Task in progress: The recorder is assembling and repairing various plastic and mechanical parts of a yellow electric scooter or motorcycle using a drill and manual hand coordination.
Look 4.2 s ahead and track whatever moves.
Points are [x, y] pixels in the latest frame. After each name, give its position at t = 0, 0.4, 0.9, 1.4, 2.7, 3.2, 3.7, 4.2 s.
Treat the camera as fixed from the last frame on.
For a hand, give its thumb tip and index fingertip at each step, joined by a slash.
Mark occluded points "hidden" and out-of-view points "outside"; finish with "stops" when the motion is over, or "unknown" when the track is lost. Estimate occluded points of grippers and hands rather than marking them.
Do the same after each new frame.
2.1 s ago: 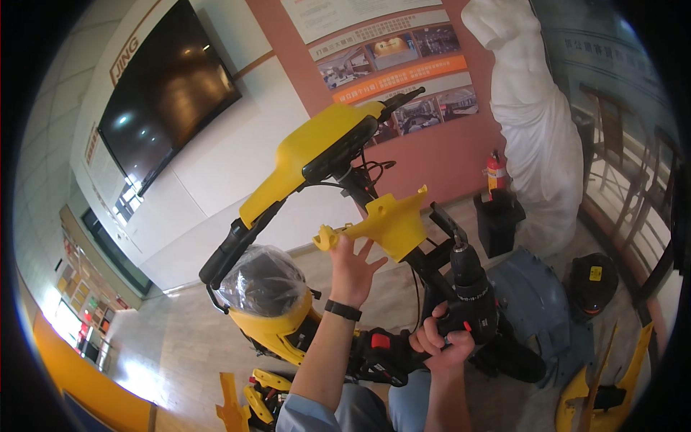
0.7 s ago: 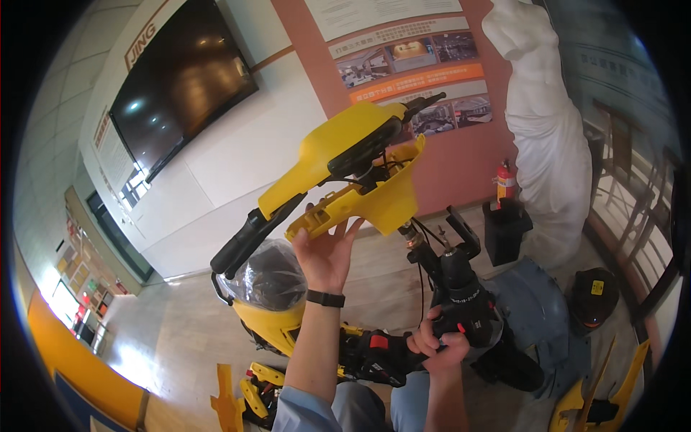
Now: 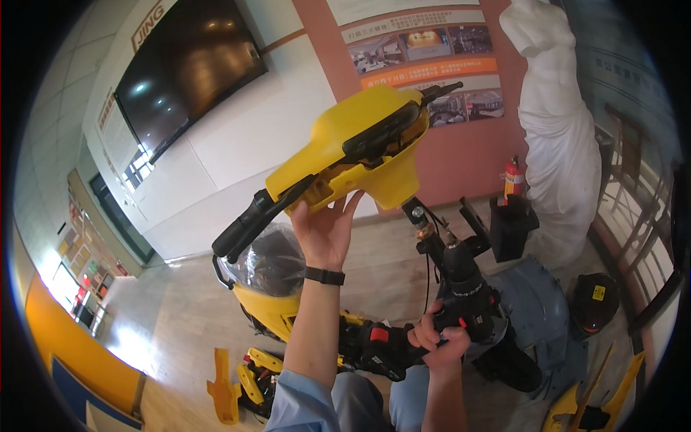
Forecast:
black and red cordless drill: [464, 300] [466, 300] [461, 299] [460, 307] [504, 351] [514, 345] [501, 332] [524, 339]
yellow lower handlebar cover: [378, 178] [380, 176] [378, 176] [382, 174] [378, 166] [387, 184] [408, 199] [421, 211]
left hand: [302, 201]/[315, 173] [298, 197]/[310, 175] [309, 194]/[312, 172] [315, 175]/[322, 162] [286, 169]/[300, 160] [315, 189]/[323, 181] [350, 216]/[352, 204] [430, 239]/[410, 216]
right hand: [451, 334]/[431, 307] [452, 332]/[433, 306] [448, 332]/[429, 306] [447, 333]/[430, 307] [467, 371]/[482, 348] [479, 368]/[484, 358] [473, 351]/[475, 343] [487, 362]/[493, 350]

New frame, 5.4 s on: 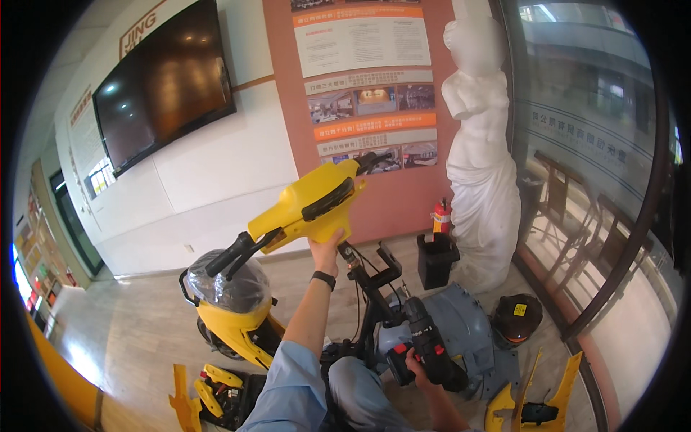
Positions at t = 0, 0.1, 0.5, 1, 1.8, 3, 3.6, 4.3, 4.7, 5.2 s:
black and red cordless drill: [425, 341] [427, 341] [431, 342] [439, 294] [430, 291] [420, 306] [418, 310] [395, 297] [402, 265] [390, 249]
yellow lower handlebar cover: [322, 222] [322, 223] [322, 225] [332, 229] [332, 225] [328, 225] [327, 223] [331, 227] [333, 231] [362, 232]
scooter handlebar with yellow top cover: [311, 194] [311, 194] [311, 194] [311, 194] [311, 194] [311, 194] [311, 194] [316, 195] [308, 195] [317, 211]
left hand: [339, 231]/[323, 224] [339, 231]/[323, 224] [333, 237]/[321, 227] [341, 242]/[330, 229] [343, 234]/[330, 225] [342, 229]/[320, 218] [341, 226]/[318, 217] [283, 222]/[302, 214] [287, 226]/[299, 222] [296, 261]/[310, 253]
right hand: [405, 359]/[404, 355] [408, 359]/[407, 357] [409, 363]/[409, 359] [413, 314]/[415, 282] [406, 309]/[411, 280] [399, 327]/[402, 301] [394, 331]/[399, 305] [366, 309]/[365, 311] [369, 280]/[371, 280] [355, 257]/[367, 252]

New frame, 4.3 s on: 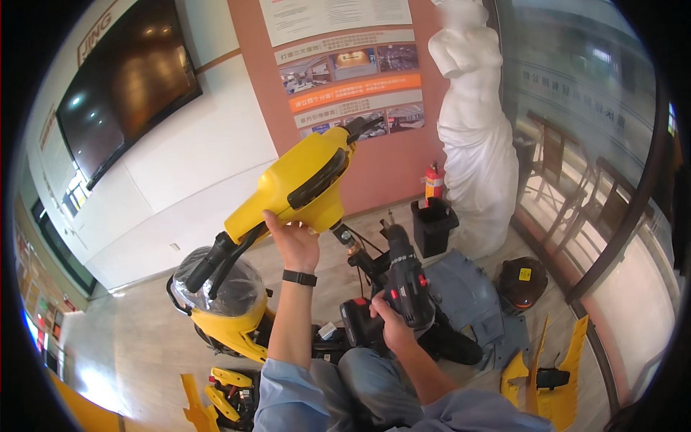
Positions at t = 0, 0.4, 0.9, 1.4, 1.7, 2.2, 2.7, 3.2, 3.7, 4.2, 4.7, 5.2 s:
black and red cordless drill: [405, 283] [412, 249] [393, 228] [375, 236] [379, 228] [389, 241] [380, 240] [366, 214] [364, 210] [356, 214] [356, 210] [395, 290]
yellow lower handlebar cover: [321, 211] [324, 216] [358, 212] hidden hidden hidden hidden [330, 230] [326, 225] [326, 225] [325, 220] [306, 248]
scooter handlebar with yellow top cover: [300, 176] [292, 179] [304, 196] [306, 204] [305, 201] [309, 200] [308, 196] [304, 181] [301, 182] [302, 183] [302, 178] [287, 206]
left hand: [264, 213]/[285, 198] [269, 218]/[283, 209] [287, 256]/[300, 243] [277, 280]/[292, 270] [272, 282]/[289, 276] [213, 261]/[227, 262] [254, 254]/[279, 261] [252, 248]/[265, 258] [236, 247]/[255, 262] [240, 234]/[256, 261] [244, 232]/[258, 259] [237, 227]/[254, 252]
right hand: [374, 301]/[374, 304] [375, 270]/[378, 269] [354, 241]/[367, 234] [338, 242]/[370, 230] [334, 234]/[362, 231] [339, 245]/[374, 242] [331, 242]/[367, 239] [307, 204]/[368, 219] [305, 202]/[373, 216] [310, 207]/[364, 216] [314, 204]/[366, 213] [359, 288]/[377, 275]

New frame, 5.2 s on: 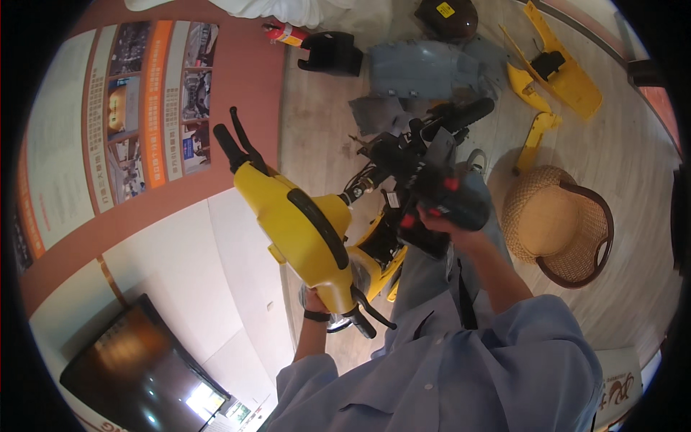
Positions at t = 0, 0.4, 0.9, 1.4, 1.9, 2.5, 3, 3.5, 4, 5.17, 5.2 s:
black and red cordless drill: [437, 194] [427, 239] [394, 258] [381, 259] [379, 257] [374, 258] [372, 258] [372, 262] [369, 269] [409, 243] [415, 242]
yellow lower handlebar cover: [331, 216] [316, 223] [318, 227] [312, 226] [308, 228] [314, 223] [309, 226] [314, 224] [320, 218] [324, 219] [326, 219]
scooter handlebar with yellow top cover: [298, 235] [266, 250] [250, 261] [247, 268] [242, 273] [247, 272] [240, 278] [244, 281] [250, 277] [266, 260] [269, 259]
left hand: [305, 281]/[325, 266] [301, 285]/[318, 269] [304, 295]/[314, 277] [300, 298]/[313, 286] [297, 296]/[314, 292] [301, 294]/[315, 286] [297, 301]/[304, 289] [295, 300]/[302, 286] [298, 293]/[305, 279] [300, 296]/[319, 280] [298, 296]/[322, 279]
right hand: [424, 226]/[415, 199] [443, 262]/[420, 261] [413, 275]/[399, 279] [399, 276]/[395, 279] [400, 271]/[396, 272] [397, 270]/[388, 274] [397, 271]/[392, 274] [395, 270]/[391, 272] [391, 282]/[383, 286] [425, 265]/[414, 266] [431, 264]/[417, 265]

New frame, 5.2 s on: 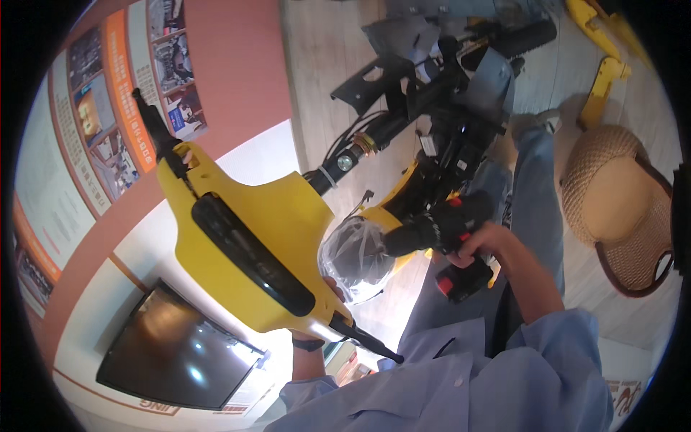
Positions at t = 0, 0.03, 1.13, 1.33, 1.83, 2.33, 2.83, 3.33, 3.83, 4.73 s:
black and red cordless drill: [445, 228] [453, 228] [475, 199] [362, 154] [313, 166] [300, 129] [281, 147] [284, 137] [293, 136] outside
yellow lower handlebar cover: [286, 219] [289, 219] [283, 209] [282, 209] [279, 214] [289, 210] [302, 214] [305, 206] [310, 205] [311, 208]
scooter handlebar with yellow top cover: [240, 259] [243, 256] [265, 257] [259, 261] [257, 260] [264, 256] [276, 256] [281, 254] [286, 253] [294, 248]
left hand: [284, 303]/[313, 277] [282, 302]/[317, 276] [176, 244]/[199, 217] [187, 192]/[194, 172] [194, 183]/[209, 178] [200, 183]/[208, 175] [205, 177]/[210, 172] [183, 204]/[232, 164] [190, 204]/[231, 165] [205, 203]/[241, 174]
right hand: [464, 266]/[447, 263] [472, 266]/[453, 262] [465, 275]/[464, 255] [336, 247]/[336, 198] [293, 246]/[316, 165] [277, 209]/[307, 138] [267, 209]/[304, 147] [268, 209]/[310, 140] [278, 196]/[315, 137] outside/[510, 25]

